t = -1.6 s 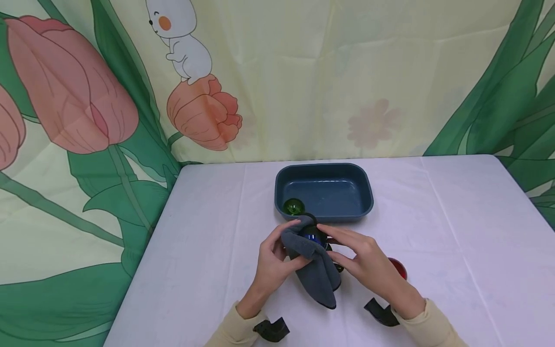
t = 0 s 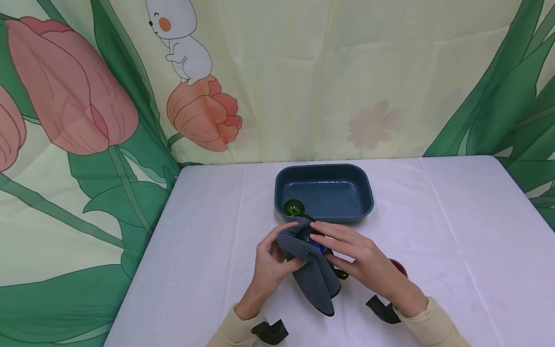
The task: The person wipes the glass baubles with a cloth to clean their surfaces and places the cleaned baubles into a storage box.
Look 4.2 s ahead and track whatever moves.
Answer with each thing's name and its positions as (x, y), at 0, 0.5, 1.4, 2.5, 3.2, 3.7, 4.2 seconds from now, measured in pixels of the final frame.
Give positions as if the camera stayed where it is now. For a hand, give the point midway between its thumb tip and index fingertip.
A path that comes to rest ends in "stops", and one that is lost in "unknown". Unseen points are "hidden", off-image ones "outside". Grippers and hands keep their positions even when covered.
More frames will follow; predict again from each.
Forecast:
dark gray cloth: (313, 269) (313, 273) (313, 269) (297, 262) (292, 265) stops
blue glass bauble: (315, 243) (314, 246) (316, 242) (318, 221) (314, 206) stops
left hand: (306, 241) (307, 245) (308, 244) (293, 242) (288, 245) stops
right hand: (323, 250) (323, 249) (322, 248) (322, 225) (315, 207) (314, 202) (314, 201)

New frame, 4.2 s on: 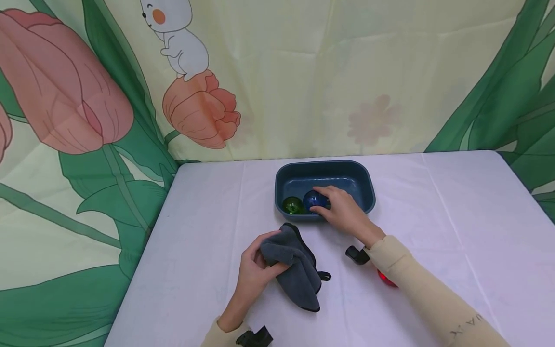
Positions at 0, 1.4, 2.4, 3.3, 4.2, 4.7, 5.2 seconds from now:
dark gray cloth: (294, 267) (299, 270) (300, 270) (300, 271) (300, 271) (299, 271) (306, 267)
red glass bauble: (388, 276) (388, 276) (388, 276) (388, 276) (398, 276) (393, 268) (371, 253)
left hand: (288, 248) (294, 251) (295, 251) (293, 252) (293, 252) (292, 252) (301, 248)
right hand: (315, 200) (330, 196) (355, 229) (371, 256) (378, 274) (374, 267) (355, 251)

